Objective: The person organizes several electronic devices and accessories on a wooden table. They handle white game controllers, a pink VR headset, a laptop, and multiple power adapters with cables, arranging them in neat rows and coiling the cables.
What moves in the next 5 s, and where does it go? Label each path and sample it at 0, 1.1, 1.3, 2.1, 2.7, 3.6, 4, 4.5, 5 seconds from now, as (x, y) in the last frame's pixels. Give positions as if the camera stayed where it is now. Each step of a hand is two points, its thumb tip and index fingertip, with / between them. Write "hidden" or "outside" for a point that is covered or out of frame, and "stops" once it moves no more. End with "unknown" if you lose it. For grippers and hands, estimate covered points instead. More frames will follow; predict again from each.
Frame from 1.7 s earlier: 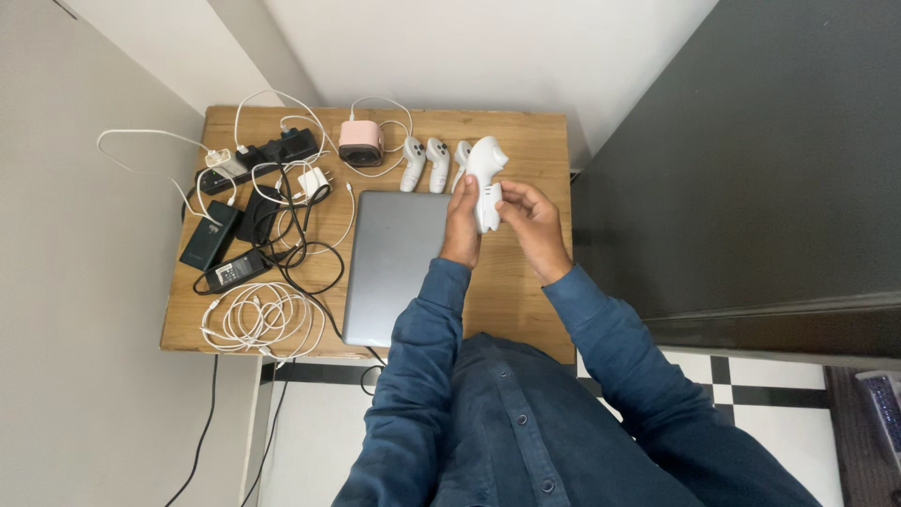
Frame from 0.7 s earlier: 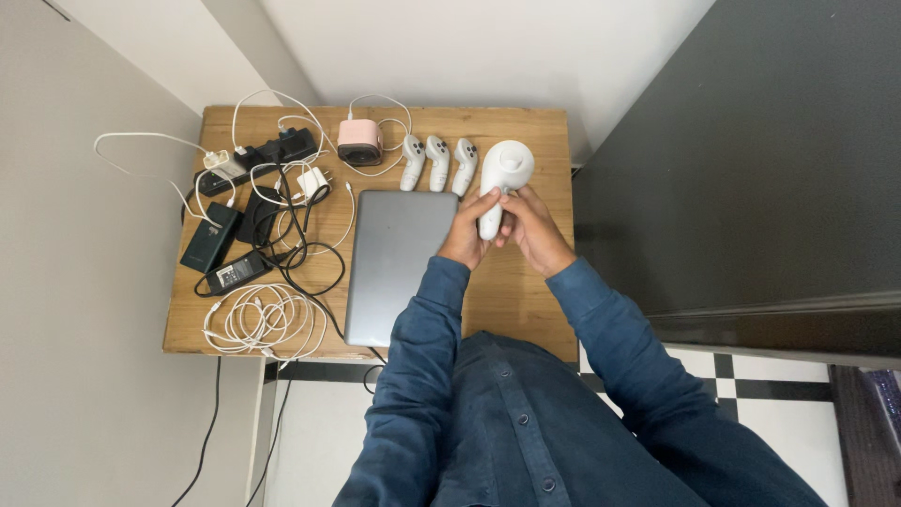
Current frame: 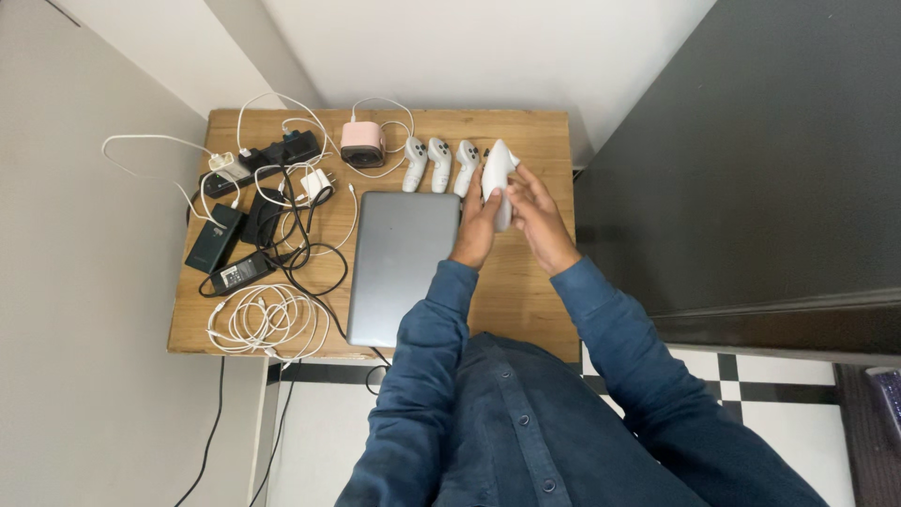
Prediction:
white VR controller: (498, 179) (519, 191) (521, 198) (526, 203) (521, 205) (510, 215) (507, 220) (506, 222) (517, 225)
left hand: (500, 183)/(480, 158) (518, 209)/(498, 175) (506, 204)/(494, 174) (489, 203)/(485, 188) (495, 201)/(492, 186) (494, 201)/(494, 187) (492, 207)/(492, 190) (492, 211)/(491, 195) (502, 215)/(500, 198)
right hand: (513, 190)/(517, 167) (535, 196)/(523, 188) (538, 199)/(524, 192) (540, 202)/(527, 199) (534, 196)/(521, 188) (520, 207)/(509, 190) (520, 213)/(509, 198) (520, 216)/(510, 200) (530, 216)/(518, 201)

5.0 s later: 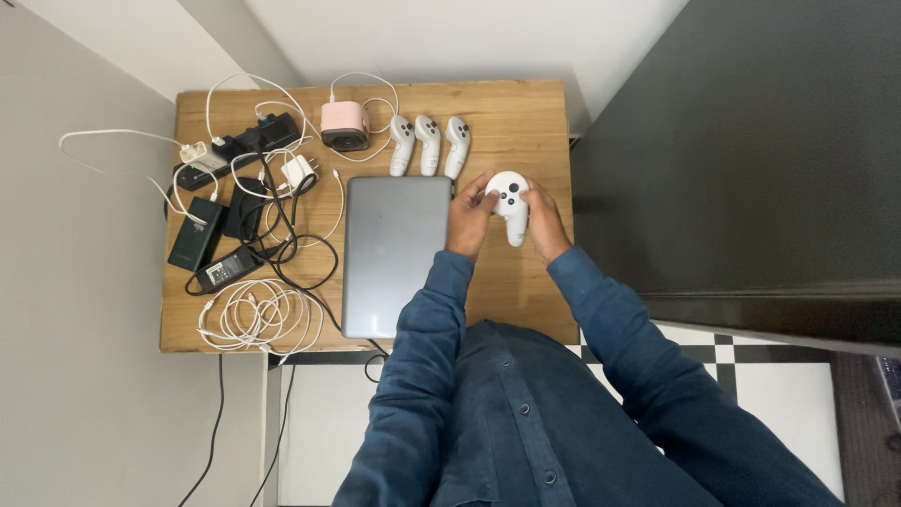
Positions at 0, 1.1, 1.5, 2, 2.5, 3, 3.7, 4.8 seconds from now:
white VR controller: (511, 203) (497, 192) (500, 175) (498, 161) (493, 157) (491, 162) (487, 169) (499, 157)
white VR controller: (458, 145) (458, 145) (458, 145) (458, 145) (458, 145) (458, 145) (458, 145) (477, 152)
white VR controller: (429, 144) (429, 144) (429, 144) (429, 144) (429, 144) (429, 144) (429, 144) (457, 150)
white VR controller: (403, 144) (403, 144) (403, 144) (403, 144) (403, 144) (403, 144) (403, 144) (436, 145)
left hand: (495, 193)/(492, 173) (489, 189)/(481, 176) (480, 186)/(469, 174) (476, 184)/(468, 168) (475, 179)/(468, 167) (465, 187)/(460, 173) (464, 183)/(458, 173) (443, 169)/(430, 152)
right hand: (525, 193)/(511, 177) (506, 184)/(501, 176) (510, 170)/(505, 163) (504, 157)/(505, 148) (497, 154)/(502, 147) (493, 157)/(502, 151) (499, 165)/(503, 156) (506, 161)/(511, 146)

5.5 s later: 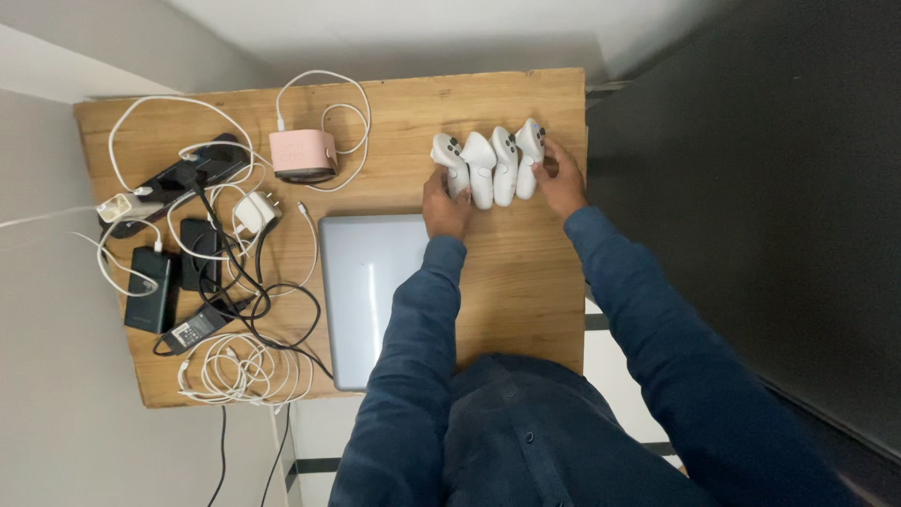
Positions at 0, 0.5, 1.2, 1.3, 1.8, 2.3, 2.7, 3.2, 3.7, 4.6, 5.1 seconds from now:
white VR controller: (453, 163) (451, 166) (443, 186) stops
gray HP laptop: (389, 299) (389, 299) (389, 299) (389, 299) (389, 299) (389, 299) (392, 300) (397, 290) (398, 289) (407, 290) (422, 291)
left hand: (468, 191)/(443, 166) (469, 195)/(441, 168) (459, 245)/(436, 227) (457, 254)/(434, 235) (429, 288)/(402, 268) (369, 316)/(342, 299) (369, 340)/(333, 320) (369, 333)/(319, 313) (371, 332)/(315, 315) (384, 334)/(333, 308) (396, 331)/(350, 299)
right hand: (534, 168)/(542, 140) (541, 173)/(548, 147) (520, 211)/(535, 185) (514, 223)/(529, 194) (491, 256)/(503, 225) (444, 281)/(451, 253) (427, 320)/(431, 295) (431, 313)/(451, 280) (436, 310)/(457, 280) (451, 318)/(462, 311) (465, 325)/(476, 319)

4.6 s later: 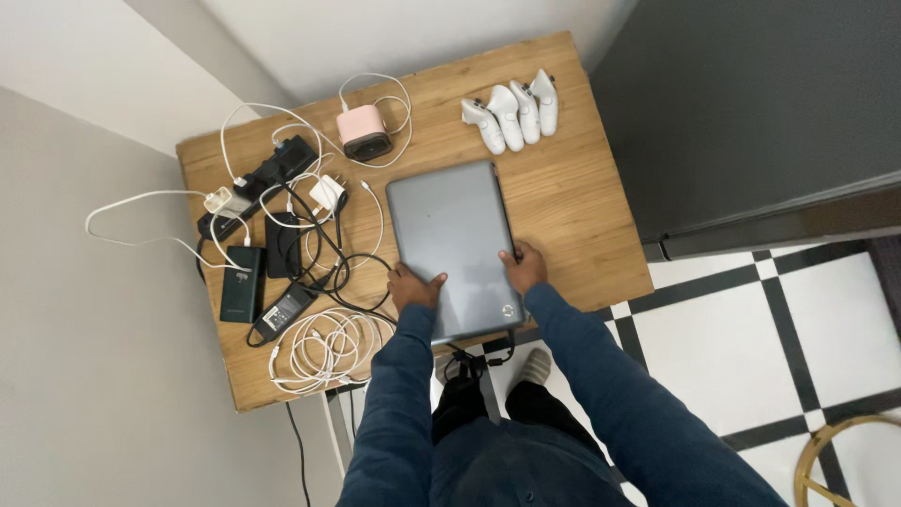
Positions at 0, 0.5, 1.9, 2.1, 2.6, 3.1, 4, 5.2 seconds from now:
gray HP laptop: (455, 252) (468, 251) (499, 238) (501, 239) (515, 233) (523, 218) (523, 214) (523, 209)
left hand: (445, 277)/(396, 264) (455, 271)/(409, 252) (470, 279)/(426, 288) (470, 279)/(429, 289) (467, 257)/(425, 255) (465, 211)/(451, 204) (465, 225)/(438, 223) (494, 234)/(434, 228)
right hand: (501, 254)/(509, 249) (515, 261)/(523, 258) (541, 213)/(570, 174) (545, 214)/(574, 176) (570, 227)/(609, 200) (582, 223)/(614, 205) stops

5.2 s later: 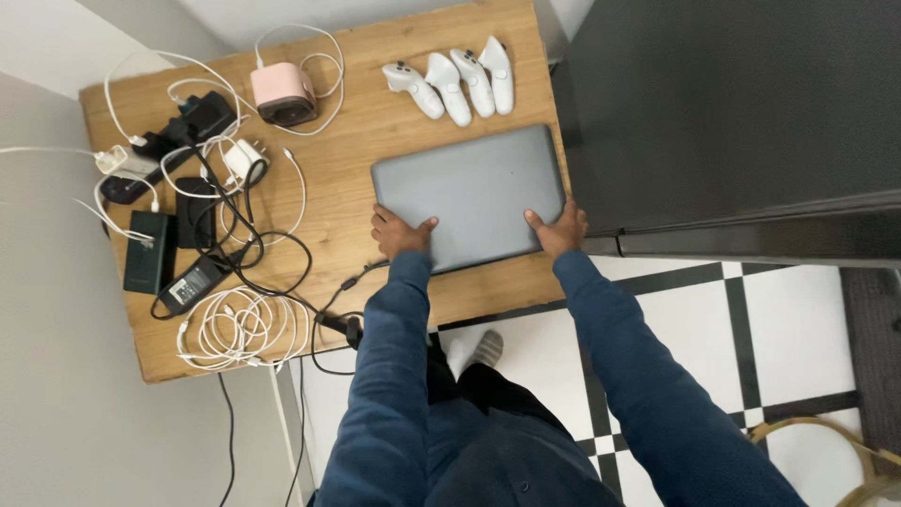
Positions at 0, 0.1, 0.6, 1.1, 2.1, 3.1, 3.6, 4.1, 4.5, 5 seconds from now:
white VR controller: (500, 73) (500, 73) (500, 73) (500, 73) (500, 73) (501, 68) (496, 66) (480, 68) stops
white VR controller: (477, 83) (477, 83) (477, 83) (477, 83) (477, 83) (480, 81) (476, 82) (454, 78) stops
white VR controller: (449, 87) (449, 87) (449, 87) (449, 87) (449, 87) (455, 85) (451, 88) (426, 86) stops
white VR controller: (417, 87) (417, 87) (417, 87) (417, 87) (417, 87) (430, 94) (423, 100) (401, 98) stops
left hand: (436, 222)/(372, 209) (438, 221)/(373, 207) (444, 221)/(389, 177) (447, 224)/(397, 175) (440, 130)/(416, 115) (444, 126)/(422, 107) (441, 133)/(419, 123) (417, 141)/(393, 133) (391, 165)/(367, 158) (347, 186)/(324, 179)
right hand: (527, 217)/(572, 196) (527, 216)/(571, 194) (531, 216)/(572, 187) (534, 216)/(572, 189) (501, 109)/(534, 72) (498, 106)/(521, 71) (495, 108)/(519, 77) (491, 125)/(514, 99) (446, 143)/(461, 107) (382, 167)/(387, 125)

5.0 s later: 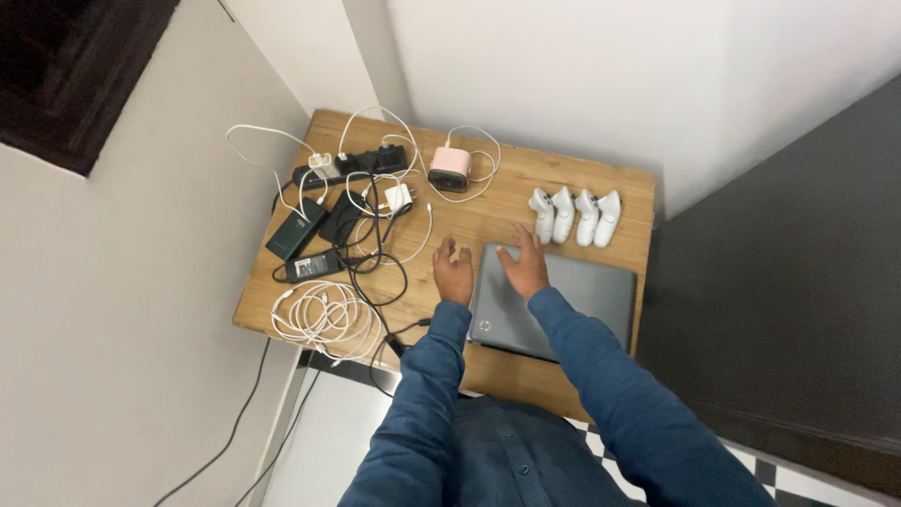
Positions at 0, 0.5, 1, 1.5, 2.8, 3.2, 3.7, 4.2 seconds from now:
pink boxy device with a dark front: (449, 169) (449, 169) (449, 169) (453, 179) (501, 238) (525, 231) (519, 222) (529, 232)
left hand: (466, 250)/(451, 237) (431, 223)/(424, 209) (436, 219)/(427, 207) (436, 218)/(430, 207) (483, 219)/(479, 188) (488, 220)/(486, 196) (480, 175)/(475, 137) (497, 198)/(499, 193)
right hand: (499, 249)/(517, 222) (459, 232)/(482, 201) (452, 208)/(477, 172) (446, 197)/(467, 149) (503, 226)/(502, 200) (528, 235)/(538, 195) (517, 249)/(532, 204) (525, 261)/(542, 216)

